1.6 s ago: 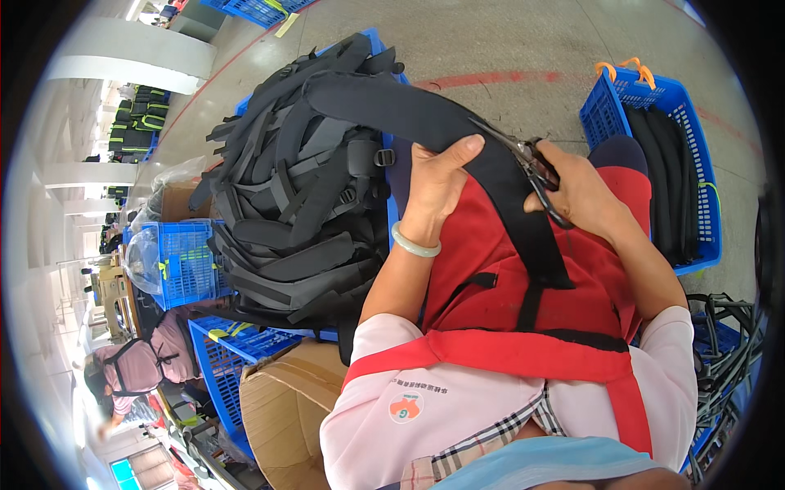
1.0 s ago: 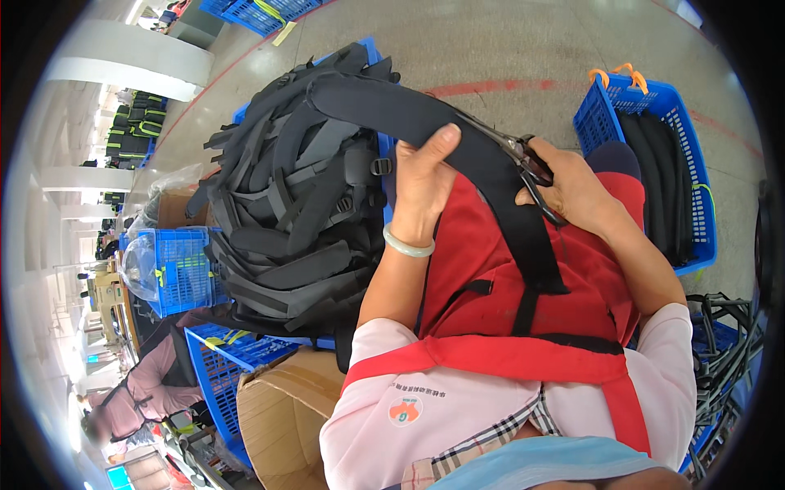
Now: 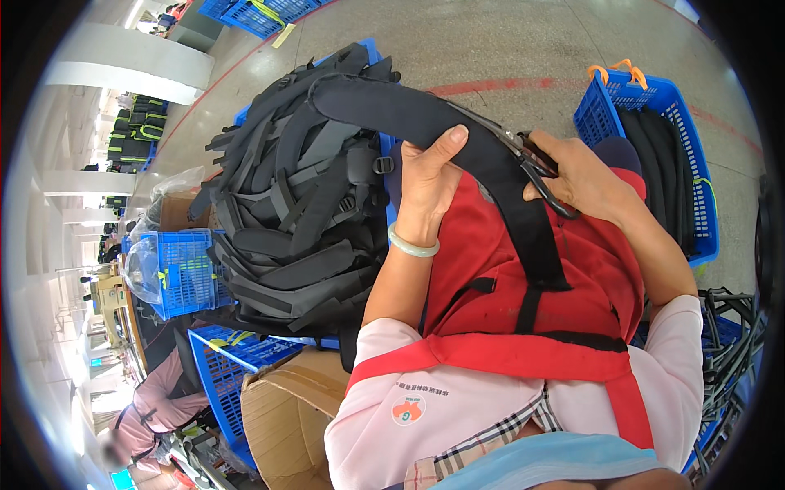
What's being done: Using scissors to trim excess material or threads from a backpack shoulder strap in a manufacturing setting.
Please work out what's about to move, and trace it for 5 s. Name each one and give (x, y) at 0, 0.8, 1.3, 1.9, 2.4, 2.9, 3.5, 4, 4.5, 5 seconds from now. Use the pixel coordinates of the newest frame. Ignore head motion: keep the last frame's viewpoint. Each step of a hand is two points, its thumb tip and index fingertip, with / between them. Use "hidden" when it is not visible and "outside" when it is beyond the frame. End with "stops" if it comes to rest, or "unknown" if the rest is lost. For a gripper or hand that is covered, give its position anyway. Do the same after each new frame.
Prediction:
black-handled metal scissors: (515, 146) (511, 134) (524, 61) (553, 114) (566, 188) (559, 185) (560, 194) (550, 196) stops
dark padded shoulder strap: (448, 126) (441, 119) (444, 63) (528, 180) (514, 185) (519, 192) stops
left hand: (462, 132)/(449, 114) (448, 122)/(439, 103) (462, 66)/(445, 49) (530, 165)/(526, 146) (509, 156)/(513, 150) (516, 163)/(517, 157) (520, 173)/(521, 164) (507, 169)/(508, 158) stops
right hand: (521, 196)/(533, 158) (516, 183)/(535, 144) (522, 106)/(543, 84) (530, 137)/(541, 144) (561, 240)/(580, 199) (555, 235)/(572, 201) (554, 250)/(572, 208) (543, 249)/(562, 211) (540, 249)/(561, 212) (544, 245)/(562, 224)

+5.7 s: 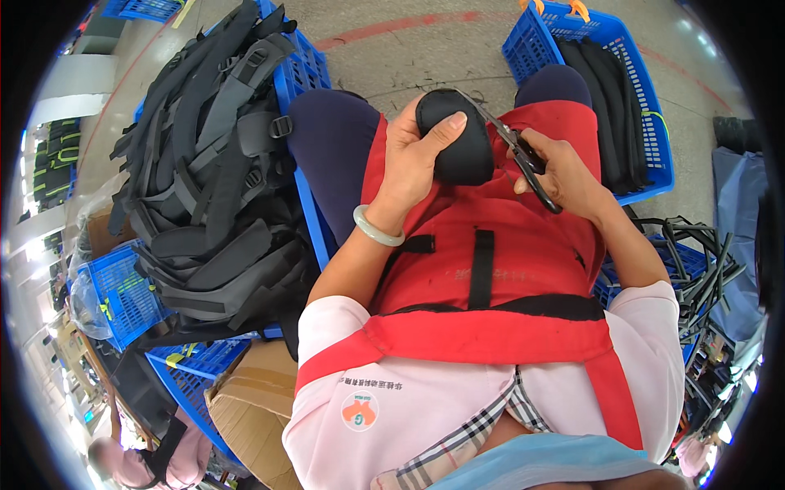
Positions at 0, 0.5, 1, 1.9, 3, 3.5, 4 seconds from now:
black-handled metal scissors: (508, 135) (526, 139) (528, 143) (527, 150) (523, 155) (553, 168) (551, 170)
dark padded shoulder strap: (459, 145) (479, 146) (479, 149) (482, 156) (476, 162) (494, 182) (492, 183)
left hand: (460, 117)/(460, 107) (485, 120)/(487, 113) (483, 121)/(487, 115) (482, 125)/(490, 123) (477, 134)/(483, 128) (509, 165)/(512, 158) (507, 164)/(511, 159)
right hand: (509, 190)/(523, 158) (526, 200)/(542, 160) (531, 200)/(534, 166) (522, 217)/(538, 166) (522, 216)/(539, 180) (559, 237)/(567, 173) (556, 234)/(571, 180)

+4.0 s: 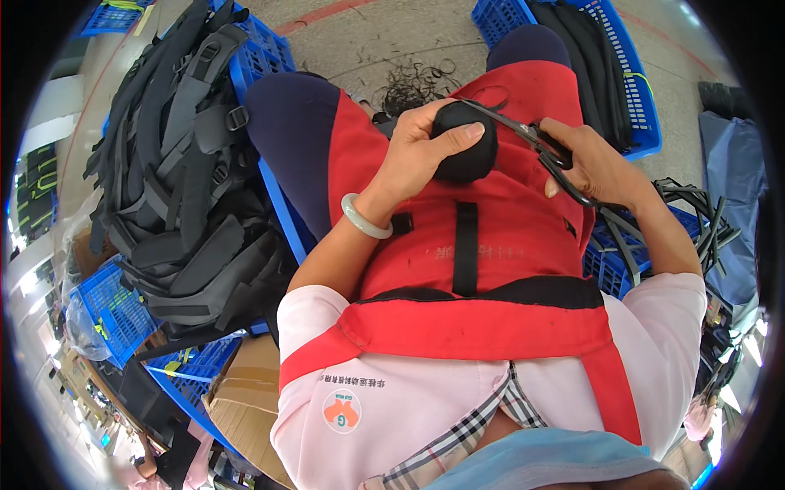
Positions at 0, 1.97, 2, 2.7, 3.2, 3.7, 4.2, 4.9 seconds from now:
black-handled metal scissors: (529, 134) (527, 141) (527, 140) (547, 145) (552, 142) (549, 132) (544, 137) (559, 37)
dark padded shoulder strap: (464, 152) (459, 156) (459, 156) (480, 174) (489, 182) (492, 186) (499, 174) (501, 99)
left hand: (478, 130)/(483, 125) (469, 123)/(475, 129) (468, 124)/(474, 129) (502, 150)/(506, 152) (512, 164)/(508, 171) (514, 169)/(505, 174) (510, 188)/(506, 179) (457, 121)/(460, 114)
right hand: (539, 202)/(552, 144) (539, 204)/(544, 153) (539, 204)/(543, 152) (564, 191)/(572, 147) (575, 188)/(591, 139) (584, 172)/(596, 117) (582, 166)/(590, 115) (546, 71)/(562, 65)

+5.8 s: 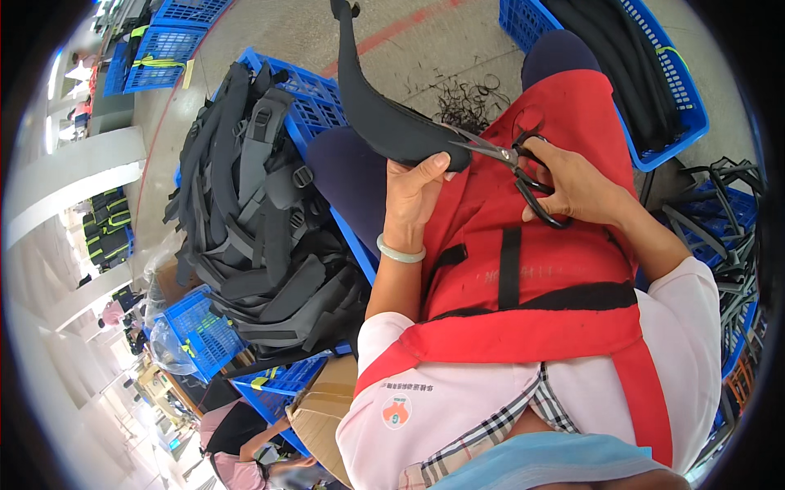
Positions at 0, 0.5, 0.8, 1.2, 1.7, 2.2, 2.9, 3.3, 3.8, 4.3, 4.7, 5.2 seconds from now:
black-handled metal scissors: (509, 157) (510, 156) (508, 155) (504, 137) (507, 139) (514, 166) (506, 160) (508, 163) (503, 161) (508, 164) (493, 159) (489, 157)
dark padded shoulder strap: (374, 116) (381, 111) (387, 114) (393, 109) (397, 119) (399, 119) (397, 121) (397, 123) (389, 123) stops
left hand: (447, 156)/(440, 136) (462, 164)/(453, 145) (469, 169)/(459, 153) (480, 169)/(473, 144) (453, 154)/(442, 135) (462, 163)/(450, 143) (461, 167)/(452, 144) (464, 168)/(455, 148) (449, 167)/(443, 144) (428, 157)/(425, 138) (442, 164)/(435, 144) (441, 162)/(436, 144)
right hand: (524, 220)/(525, 158) (522, 216)/(526, 161) (519, 216)/(528, 161) (502, 183)/(518, 166) (517, 197)/(521, 159) (527, 229)/(532, 164) (520, 228)/(525, 161) (526, 230)/(527, 159) (514, 203)/(521, 171) (522, 218)/(522, 164) (514, 209)/(509, 158) (510, 202)/(508, 157)

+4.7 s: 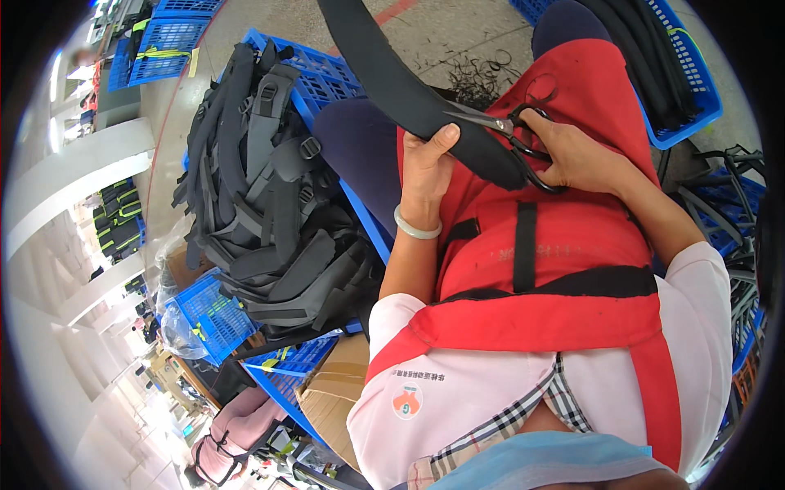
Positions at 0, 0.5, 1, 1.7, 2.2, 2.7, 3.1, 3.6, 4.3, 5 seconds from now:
black-handled metal scissors: (505, 126) (501, 125) (498, 124) (526, 166) (492, 121) (479, 117) (479, 117) (479, 119) (467, 114) (452, 106)
dark padded shoulder strap: (392, 86) (394, 87) (395, 88) (402, 118) (390, 112) (392, 115) (391, 121) (399, 125) (409, 125) (425, 130)
left hand: (453, 130)/(445, 109) (451, 127)/(446, 110) (454, 127)/(450, 107) (385, 113)/(385, 95) (420, 125)/(412, 104) (428, 133)/(414, 107) (430, 135)/(413, 110) (415, 134)/(403, 111) (424, 129)/(414, 113) (405, 123)/(393, 110)
right hand: (529, 178)/(523, 126) (525, 171)/(521, 125) (520, 160)/(517, 137) (551, 158)/(546, 143) (525, 160)/(510, 113) (524, 172)/(501, 108) (517, 160)/(505, 112) (507, 146)/(502, 115) (495, 143)/(489, 113) (493, 147)/(475, 100)

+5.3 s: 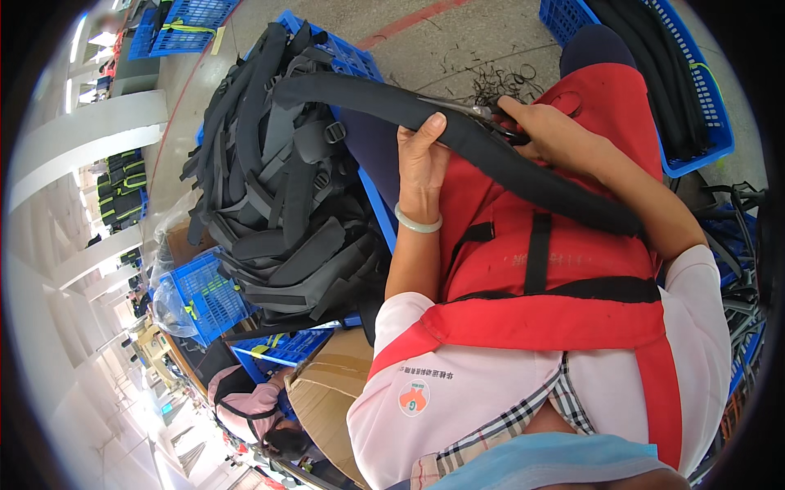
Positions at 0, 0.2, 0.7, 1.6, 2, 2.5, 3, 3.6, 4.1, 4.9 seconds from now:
black-handled metal scissors: (481, 113) (478, 110) (466, 99) (488, 97) (482, 108) (681, 88) (633, 57) (597, 4) (599, 1) outside
dark padded shoulder strap: (456, 131) (459, 133) (463, 135) (469, 137) (486, 142) (663, 56) hidden hidden hidden hidden
dark padded shoulder strap with gray webbing: hidden hidden hidden hidden hidden hidden hidden (277, 269) (283, 281) (256, 291)
left hand: (440, 117)/(429, 106) (442, 117)/(432, 105) (423, 104)/(416, 94) (421, 108)/(423, 96) (423, 99)/(441, 83) (469, 106)/(475, 95) (474, 109)/(477, 99) (289, 229)/(255, 242) (292, 284)/(288, 298) (275, 278)/(263, 288)
right hand: (510, 148)/(504, 115) (509, 141)/(504, 114) (490, 132)/(491, 102) (487, 120)/(497, 107) (503, 148)/(508, 129) (661, 73)/(656, 73) (637, 49)/(630, 42) (598, 15)/(600, 4) (596, 7)/outside outside

